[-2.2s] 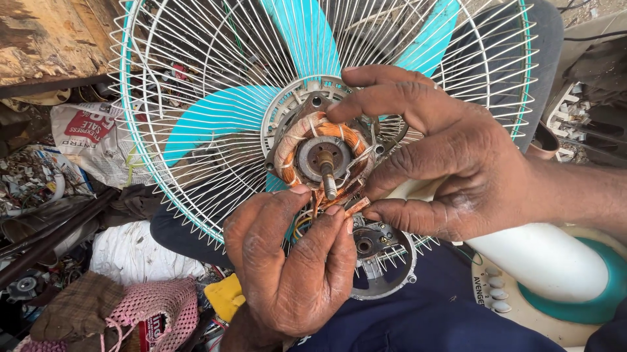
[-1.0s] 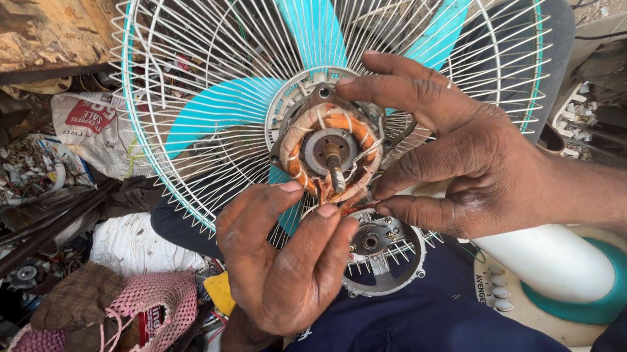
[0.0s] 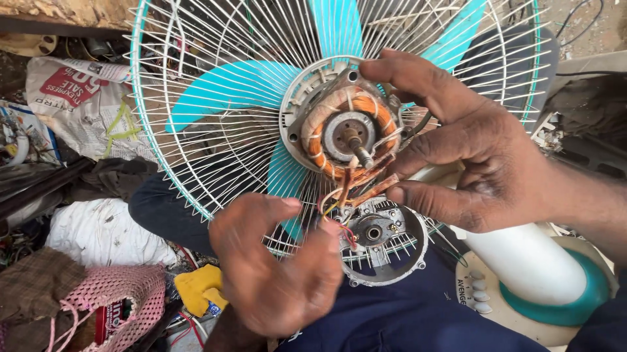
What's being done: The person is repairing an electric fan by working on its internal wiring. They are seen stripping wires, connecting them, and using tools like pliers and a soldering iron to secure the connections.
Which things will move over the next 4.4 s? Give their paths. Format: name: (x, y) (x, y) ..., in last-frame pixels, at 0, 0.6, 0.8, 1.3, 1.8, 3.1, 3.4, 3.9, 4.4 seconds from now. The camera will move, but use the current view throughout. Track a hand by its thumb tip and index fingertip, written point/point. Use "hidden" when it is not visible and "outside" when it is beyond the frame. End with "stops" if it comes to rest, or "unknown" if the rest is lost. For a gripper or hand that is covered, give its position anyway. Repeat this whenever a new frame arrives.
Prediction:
white and turquoise table fan: (349, 135) (345, 137) (343, 136) (345, 135) (346, 135) (324, 104) (324, 104) (328, 105) (346, 115)
left hand: (335, 236)/(330, 220) (366, 198)/(352, 195) (362, 201)/(343, 205) (360, 197)/(342, 206) (359, 196)/(342, 195) (336, 151)/(326, 134) (334, 147)/(326, 132) (350, 152)/(344, 135) (335, 189)/(339, 182)
right hand: (406, 208)/(387, 188) (385, 217)/(376, 189) (390, 212)/(379, 185) (391, 217)/(385, 191) (392, 200)/(387, 181) (373, 160)/(370, 153) (385, 179)/(377, 151) (366, 168)/(360, 147) (404, 163)/(397, 154)

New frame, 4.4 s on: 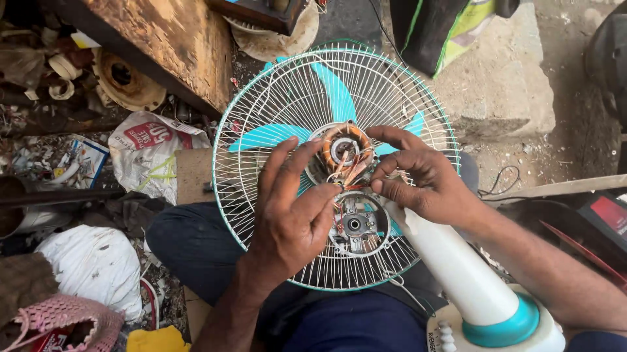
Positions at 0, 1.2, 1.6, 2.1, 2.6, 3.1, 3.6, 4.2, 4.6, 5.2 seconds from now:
left hand: (330, 203)/(334, 191) (343, 181)/(338, 178) (341, 179)/(336, 174) (342, 184)/(338, 168) (336, 187)/(334, 178) (320, 201)/(330, 176) (331, 188)/(334, 169) (343, 189)/(334, 186) (346, 192)/(335, 191) (351, 192)/(338, 193)
right hand: (378, 190)/(374, 186) (366, 201)/(362, 182) (363, 196)/(360, 180) (368, 190)/(367, 189) (363, 192)/(359, 178) (353, 194)/(350, 187) (348, 199)/(346, 179) (350, 200)/(351, 184) (351, 201)/(351, 182) (356, 199)/(359, 181)

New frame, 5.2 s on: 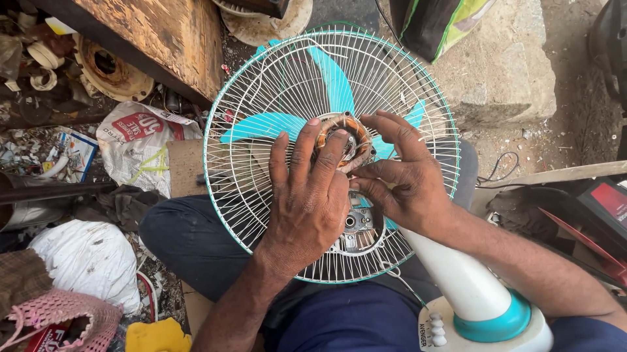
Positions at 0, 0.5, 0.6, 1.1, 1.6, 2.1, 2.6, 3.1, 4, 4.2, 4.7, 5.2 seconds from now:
left hand: (347, 183)/(334, 185) (341, 183)/(331, 189) (344, 184)/(333, 185) (346, 185)/(334, 188) (349, 184)/(339, 185) (345, 182)/(333, 185) (358, 185)/(347, 176) (364, 182)/(347, 189) (347, 182)/(334, 189) (346, 181)/(333, 186) (350, 186)/(338, 184) (359, 175)/(342, 186)
right hand: (352, 191)/(355, 173) (407, 143)/(396, 143) (403, 147)/(391, 142) (363, 190)/(363, 177) (374, 170)/(382, 180) (380, 184)/(385, 161) (375, 189)/(374, 178) (379, 184)/(378, 180) (399, 145)/(409, 136) (370, 178)/(373, 153) (385, 176)/(385, 164) (378, 199)/(382, 188)

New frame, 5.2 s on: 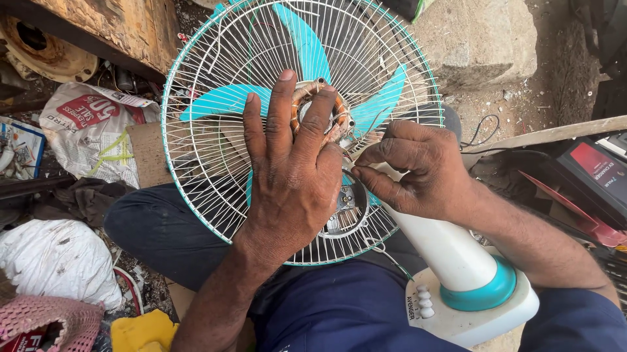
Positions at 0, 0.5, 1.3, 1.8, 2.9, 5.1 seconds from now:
left hand: (339, 152)/(321, 166) (335, 155)/(326, 159) (341, 154)/(333, 155) (239, 198)/(221, 180) (299, 160)/(284, 149) outside
right hand: (360, 177)/(363, 165) (354, 156)/(346, 146) (388, 125)/(388, 127) (458, 83)/(451, 55) (334, 125)/(319, 114) unknown

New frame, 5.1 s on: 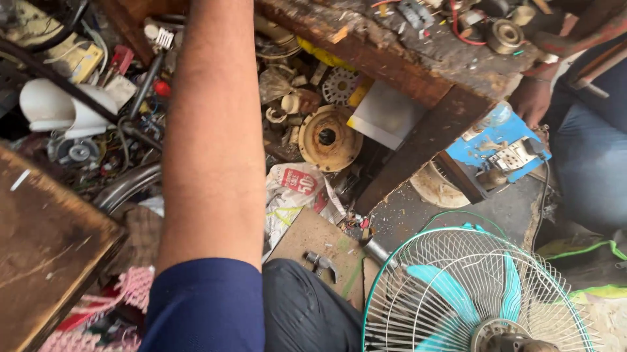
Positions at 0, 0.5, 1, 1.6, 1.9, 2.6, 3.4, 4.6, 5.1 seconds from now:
yellow and red matchbox: hidden hidden (325, 63) outside outside outside outside outside outside
left hand: (148, 93)/(143, 88) (178, 93)/(171, 84) (299, 124)/(301, 97) outside outside outside outside outside outside

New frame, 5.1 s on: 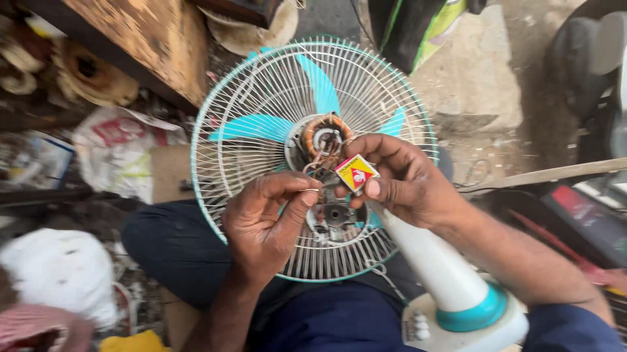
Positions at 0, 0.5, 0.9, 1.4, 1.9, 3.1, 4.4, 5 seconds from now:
yellow and red matchbox: (357, 173) (357, 187) (383, 141) (383, 163) (383, 176) (383, 187) (380, 181) (379, 184)
matchstick: (313, 190) (315, 186) (317, 184) (339, 172) (336, 175) (327, 192) hidden hidden
left hand: (306, 199)/(301, 190) (337, 179)/(336, 166) (303, 199)/(296, 192) (324, 173)/(334, 169) (317, 172)/(330, 173) (321, 198)/(318, 196) (316, 167)/(332, 167) (312, 167)/(315, 174)
right hand: (371, 186)/(351, 153) (379, 196)/(358, 171) (411, 144)/(379, 127) (375, 134)/(364, 138) (355, 185)/(351, 174) (359, 193)/(353, 188) (368, 184)/(343, 139) (368, 185)/(346, 147)

